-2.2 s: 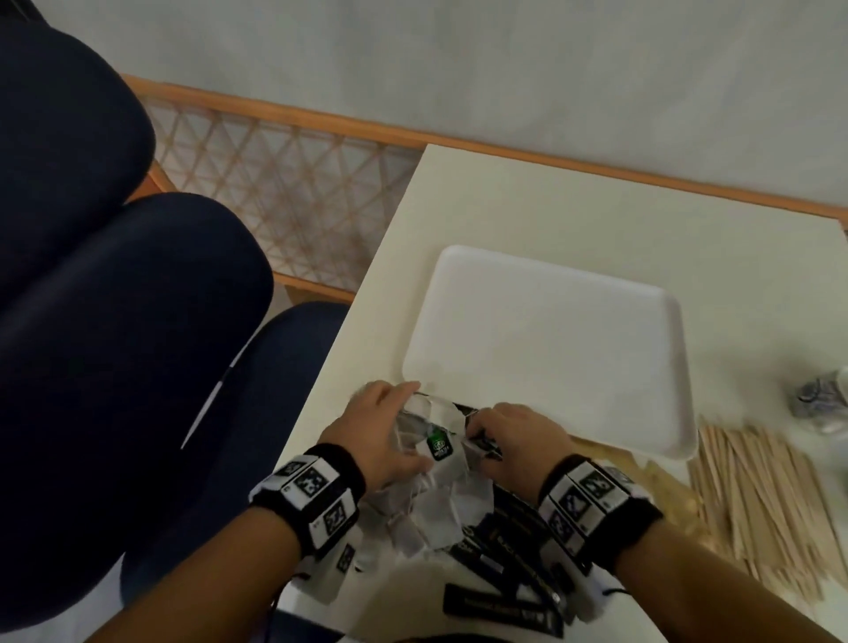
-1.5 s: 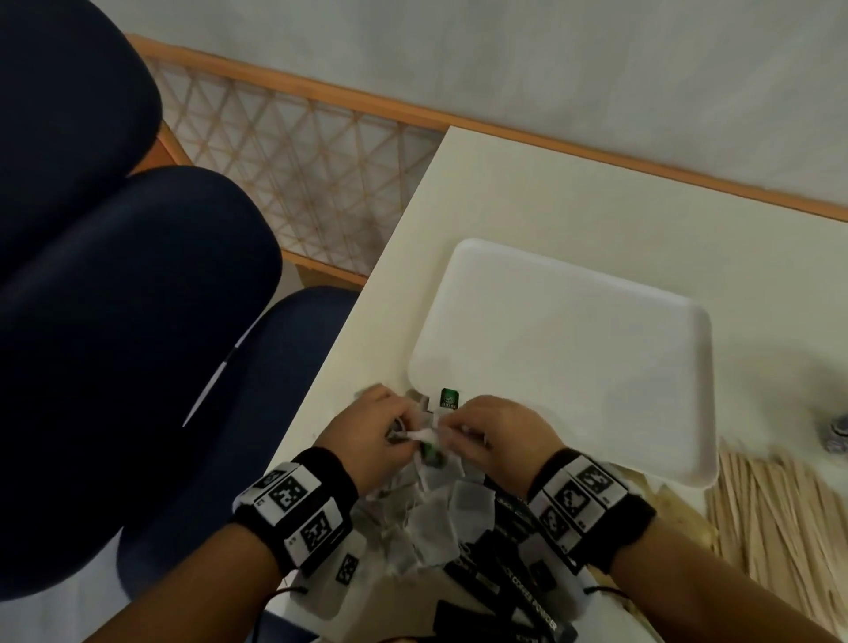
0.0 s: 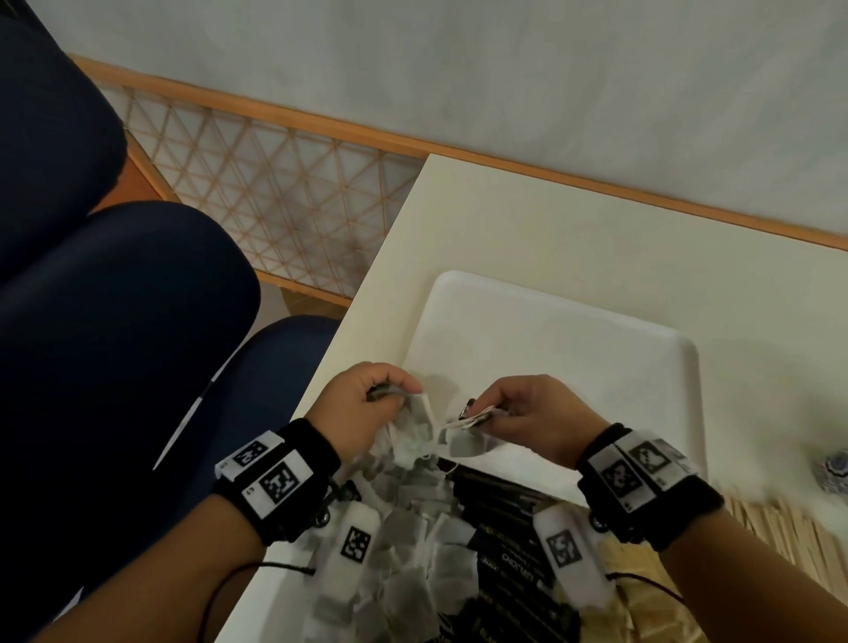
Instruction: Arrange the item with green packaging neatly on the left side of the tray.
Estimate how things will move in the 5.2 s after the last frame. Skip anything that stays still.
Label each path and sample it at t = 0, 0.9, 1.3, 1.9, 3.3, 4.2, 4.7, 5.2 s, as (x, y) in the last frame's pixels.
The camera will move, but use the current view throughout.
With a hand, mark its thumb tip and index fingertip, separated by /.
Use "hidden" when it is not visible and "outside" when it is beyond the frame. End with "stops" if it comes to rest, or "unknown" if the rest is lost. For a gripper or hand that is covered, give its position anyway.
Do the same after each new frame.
bunch of white tea bags: (421, 431) (468, 372) (459, 372) (435, 330) (444, 320) (445, 323) stops
tea bag with green tag: hidden hidden (492, 344) (494, 308) (461, 255) (462, 239) stops
left hand: (397, 396)/(417, 390) (478, 363)/(472, 354) (476, 356)/(464, 351) (433, 311)/(428, 314) (441, 307)/(436, 308) (438, 303)/(448, 306) (443, 304)/(448, 311) (456, 312)/(455, 312)
right hand: (480, 424)/(472, 422) (489, 356)/(479, 328) (491, 363)/(481, 342) (502, 311)/(489, 312) (485, 258)/(466, 248) (498, 274)/(477, 275) (490, 267)/(476, 263) (496, 262)/(485, 257)

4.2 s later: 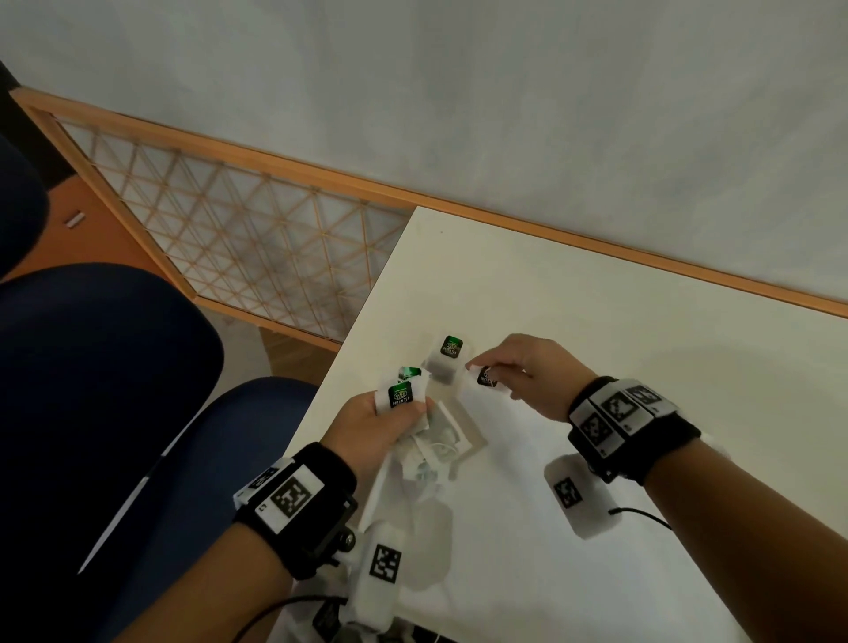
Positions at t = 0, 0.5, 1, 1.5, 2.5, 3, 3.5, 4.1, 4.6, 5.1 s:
bunch of white tea bags: (428, 430) (429, 427) (433, 433) (438, 447) (440, 441) (432, 474) (422, 466) (433, 456) (418, 464) (413, 463)
tea bag with green tag: (486, 379) (478, 374) (481, 365) (484, 353) stops
tea bag with green tag: hidden hidden (436, 405) (445, 416) (480, 380) (468, 386) stops
tea bag with green tag: hidden hidden hidden (431, 397) (432, 396) (443, 372) (436, 379) (442, 368) stops
tea bag with green tag: hidden hidden hidden hidden hidden hidden hidden hidden (460, 390) (435, 378)
left hand: (418, 405)/(431, 409) (426, 406)/(431, 415) (441, 417)/(440, 414) (448, 424)/(445, 420) (445, 414)/(442, 415) (441, 449)/(443, 437) (423, 441)/(429, 426) (424, 418)/(435, 406) (409, 432)/(419, 413) (404, 430)/(413, 410)
right hand: (493, 367)/(467, 365) (482, 353)/(466, 348) (490, 345)/(476, 338) (455, 401)/(450, 394) (482, 353)/(477, 351) (451, 359)/(446, 355) (442, 354)/(436, 354) (461, 462)/(443, 435) (473, 380)/(457, 376) (447, 360)/(438, 355)

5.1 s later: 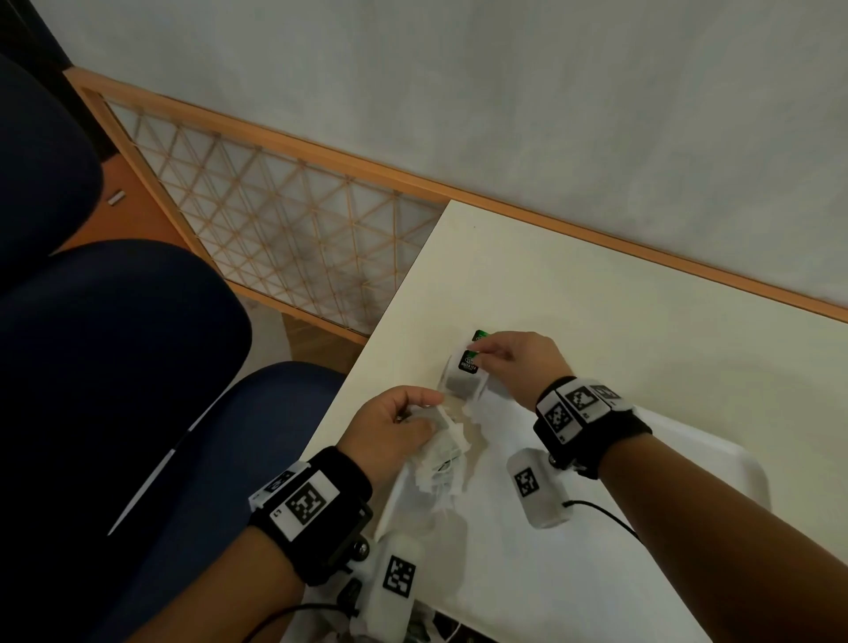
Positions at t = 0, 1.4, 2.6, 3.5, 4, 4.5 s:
bunch of white tea bags: (441, 453) (453, 456) (465, 468) (443, 455) (442, 461) (460, 468)
tea bag with green tag: hidden hidden (468, 420) (509, 401) (505, 391) (509, 385)
left hand: (433, 420)/(444, 401) (454, 433)/(449, 394) (470, 426)/(466, 400) (443, 419)/(441, 389) (444, 424)/(448, 393) (459, 439)/(471, 398)
right hand: (477, 354)/(469, 348) (527, 375)/(513, 369) (485, 429)/(469, 425) (526, 390)/(508, 389) (520, 375)/(508, 368) (474, 438)/(462, 418)

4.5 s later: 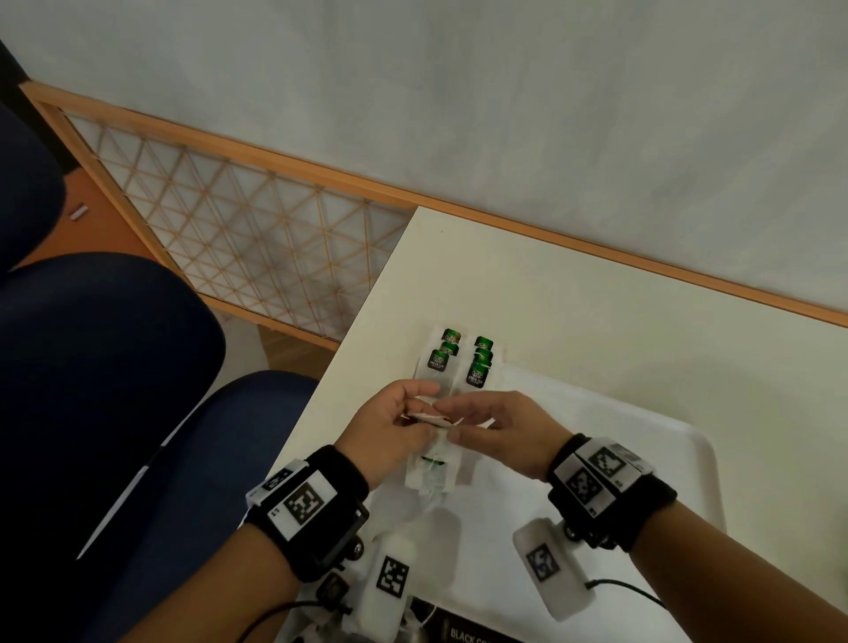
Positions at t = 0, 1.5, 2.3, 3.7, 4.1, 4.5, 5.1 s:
bunch of white tea bags: (432, 459) (404, 459) (415, 458) (411, 457) (417, 458) (427, 462) (393, 471)
tea bag with green tag: (432, 419) (426, 395) (433, 378) (436, 371) stops
tea bag with green tag: hidden hidden hidden (460, 404) (464, 389) (468, 381) (468, 381)
tea bag with green tag: hidden hidden hidden hidden hidden (424, 435) (421, 396)
left hand: (430, 431)/(440, 391) (397, 431)/(395, 388) (411, 422)/(413, 388) (414, 433)/(410, 389) (414, 428)/(414, 389) (411, 412)/(423, 386) (391, 440)/(394, 399)
right hand: (443, 428)/(431, 410) (439, 380)/(434, 377) (455, 362)/(454, 348) (474, 392)/(467, 387) (478, 376)/(472, 358) (425, 459)/(417, 430) (439, 385)/(432, 385)

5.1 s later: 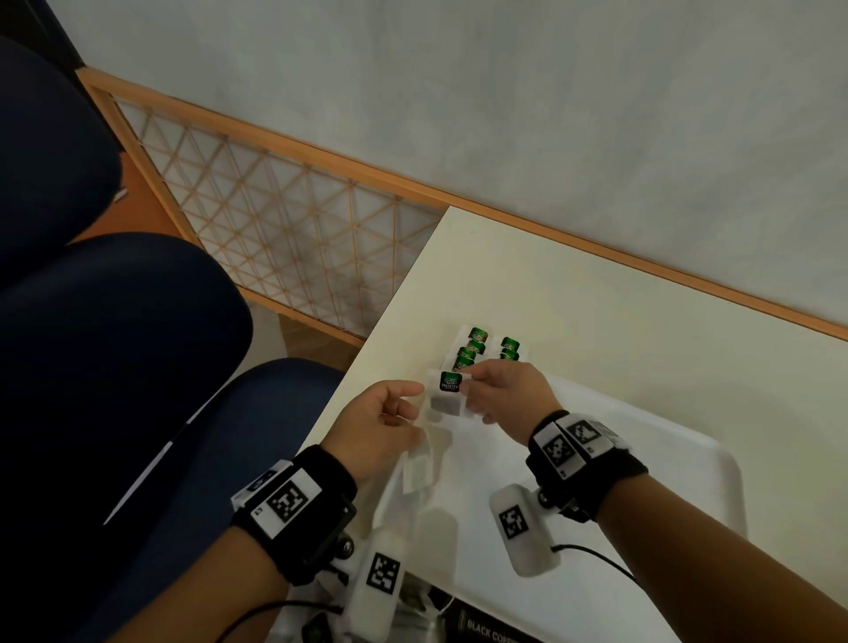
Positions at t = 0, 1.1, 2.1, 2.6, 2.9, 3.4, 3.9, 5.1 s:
large bunch of white tea bags: hidden hidden hidden hidden hidden hidden (399, 630) outside
tea bag with green tag: (448, 391) (457, 381) stops
tea bag with green tag: hidden (461, 424) (482, 403) (481, 397) (483, 391) stops
left hand: (417, 431)/(422, 391) (441, 395)/(438, 369) (451, 401)/(450, 390) (457, 413)/(437, 347) (459, 399)/(451, 346) (465, 400)/(447, 340) (452, 393)/(443, 343) outside/(404, 632)
right hand: (466, 381)/(458, 381) (446, 460)/(461, 396) (493, 391)/(490, 389) (479, 413)/(533, 372) (479, 407)/(514, 369) (488, 399)/(522, 368) (499, 400)/(517, 374) outside

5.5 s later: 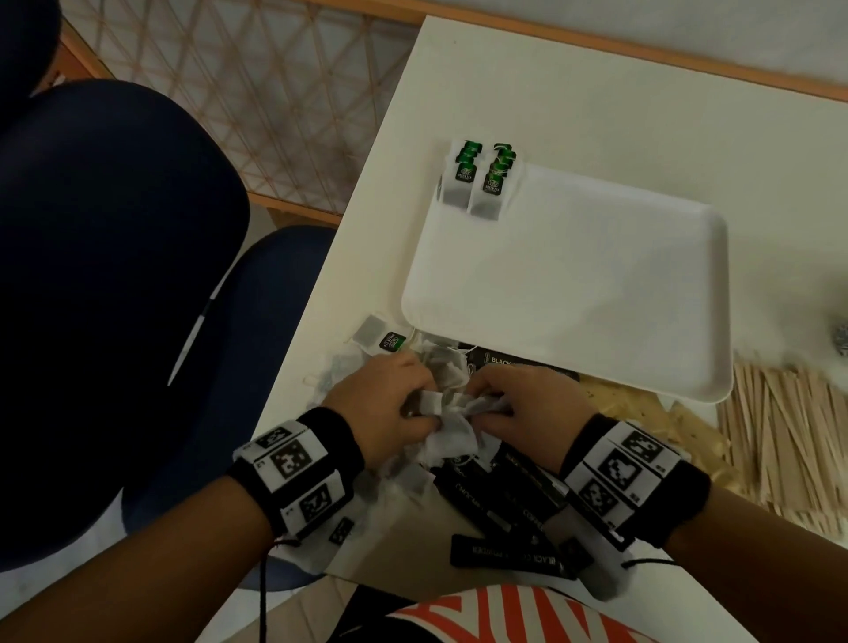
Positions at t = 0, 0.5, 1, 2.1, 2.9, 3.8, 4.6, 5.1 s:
large bunch of white tea bags: (448, 418) (447, 382) (437, 374) (439, 351) (429, 321) (424, 312) (433, 303) (441, 303)
tea bag with green tag: hidden hidden hidden (463, 317) (475, 215) (455, 178) stops
white tea bag: hidden hidden hidden hidden hidden hidden (501, 251) (457, 261)
left hand: (442, 421)/(427, 408) (417, 372)/(447, 333) (380, 336)/(415, 320) (447, 315)/(454, 299) (423, 306)/(429, 286) (416, 292)/(420, 280) (424, 289)/(428, 267) (449, 291)/(452, 275)
right hand: (468, 413)/(464, 393) (490, 362)/(501, 350) (491, 379)/(487, 362) (449, 335)/(436, 311) (487, 201)/(475, 205) (465, 220)/(446, 214) (507, 241)/(501, 220) (477, 243)/(448, 242)

